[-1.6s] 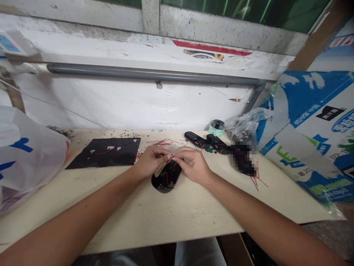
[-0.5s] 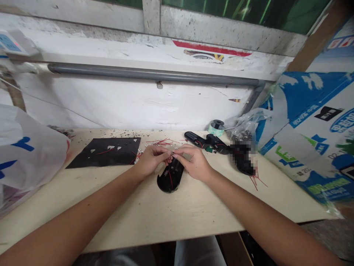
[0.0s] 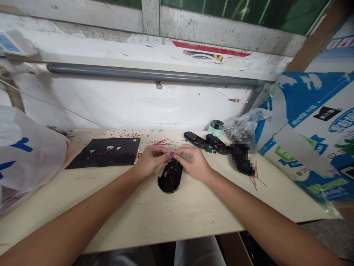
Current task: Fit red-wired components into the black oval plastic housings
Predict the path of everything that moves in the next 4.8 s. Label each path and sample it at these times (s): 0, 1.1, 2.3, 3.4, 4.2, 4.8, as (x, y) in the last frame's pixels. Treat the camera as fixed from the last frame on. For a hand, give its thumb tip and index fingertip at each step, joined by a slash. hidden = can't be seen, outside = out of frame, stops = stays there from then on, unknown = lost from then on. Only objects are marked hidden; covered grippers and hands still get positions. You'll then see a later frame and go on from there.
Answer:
black oval plastic housing with red wire: (170, 175) (168, 177) (169, 176) (169, 175) (176, 164) (179, 160)
left hand: (175, 154)/(175, 157) (175, 155)/(175, 158) (174, 154)/(175, 157) (175, 155)/(174, 156) (173, 149)/(170, 150) (171, 148)/(168, 148)
right hand: (174, 155)/(170, 154) (173, 156)/(170, 157) (174, 156)/(170, 156) (175, 155)/(171, 147) (178, 164)/(178, 140) (180, 151)/(181, 140)

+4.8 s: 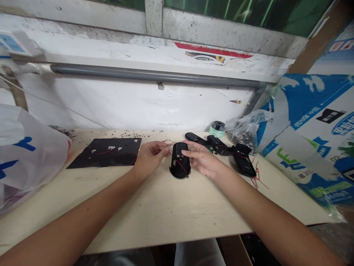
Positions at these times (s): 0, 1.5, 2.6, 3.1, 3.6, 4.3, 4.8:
black oval plastic housing with red wire: (180, 160) (177, 165) (178, 168) (181, 171) (182, 173) stops
left hand: (172, 149)/(169, 148) (176, 155)/(176, 154) (179, 161)/(176, 164) (180, 162)/(177, 166) (179, 165)/(178, 167) stops
right hand: (181, 152)/(183, 141) (178, 156)/(178, 147) (178, 157)/(178, 151) (178, 159)/(175, 154) stops

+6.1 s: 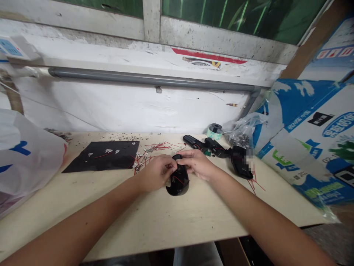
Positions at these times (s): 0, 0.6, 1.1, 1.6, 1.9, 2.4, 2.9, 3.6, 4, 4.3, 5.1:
black oval plastic housing with red wire: (178, 177) (176, 174) (177, 168) (179, 168) (177, 169) (177, 164) (177, 164) (176, 165) (176, 165) (176, 165) (173, 161)
left hand: (173, 169)/(176, 172) (172, 168)/(174, 171) (173, 157)/(173, 152) (171, 163)/(179, 157) (172, 160)/(177, 156) (173, 159)/(175, 156) (173, 161)/(176, 157) (174, 162)/(176, 158) (175, 162)/(176, 158) (174, 163)/(176, 158) (167, 149)/(165, 146)
right hand: (176, 162)/(175, 155) (176, 160)/(176, 154) (177, 155)/(177, 146) (178, 153)/(175, 144) (176, 154)/(175, 144) (172, 159)/(171, 155) (173, 160)/(171, 156) (173, 162)/(170, 157) (172, 161)/(170, 157) (172, 162)/(170, 158) (175, 155)/(177, 155)

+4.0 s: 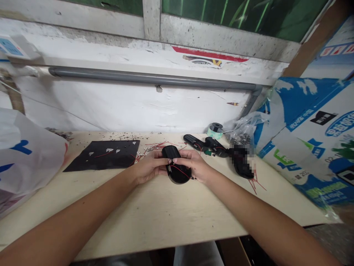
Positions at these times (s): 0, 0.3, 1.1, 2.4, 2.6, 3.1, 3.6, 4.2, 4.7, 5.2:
black oval plastic housing with red wire: (176, 164) (176, 164) (173, 160) (179, 157) (179, 157) (180, 147) (185, 147) (183, 150) (177, 156) (179, 157)
left hand: (175, 162)/(176, 157) (175, 162)/(176, 158) (167, 148)/(165, 146) (167, 169)/(182, 163) (168, 170)/(182, 163) (169, 159)/(177, 150) (169, 151)/(170, 154) (161, 148)/(164, 143) (170, 156)/(174, 152) (172, 158)/(174, 157)
right hand: (173, 161)/(170, 156) (173, 161)/(170, 157) (175, 154)/(178, 154) (179, 150)/(187, 155) (180, 149)/(185, 154) (183, 143)/(189, 146) (188, 141)/(192, 144) (186, 141)/(191, 147) (178, 148)/(180, 146) (177, 154)/(182, 151)

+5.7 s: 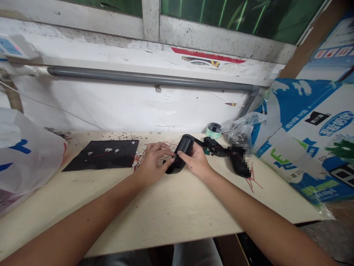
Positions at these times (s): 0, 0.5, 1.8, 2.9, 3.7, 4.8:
black oval plastic housing with red wire: (180, 154) (180, 154) (182, 154) (183, 157) (183, 145) hidden
left hand: (172, 158)/(175, 155) (171, 155)/(175, 154) (171, 158)/(179, 154) (177, 162)/(182, 158) (172, 158)/(173, 149) (150, 152)/(156, 145)
right hand: (177, 152)/(183, 149) (178, 150)/(184, 149) (183, 145)/(183, 146) (183, 145)/(185, 151) (188, 138)/(190, 141) unknown

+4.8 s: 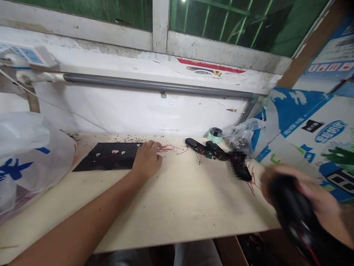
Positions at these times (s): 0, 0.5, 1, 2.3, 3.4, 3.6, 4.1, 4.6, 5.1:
black oval plastic housing with red wire: hidden hidden (246, 222) (174, 168) stops
left hand: (156, 154)/(161, 148) (157, 155)/(158, 151) (160, 155)/(161, 158) (171, 153)/(166, 140) (173, 155)/(176, 155) stops

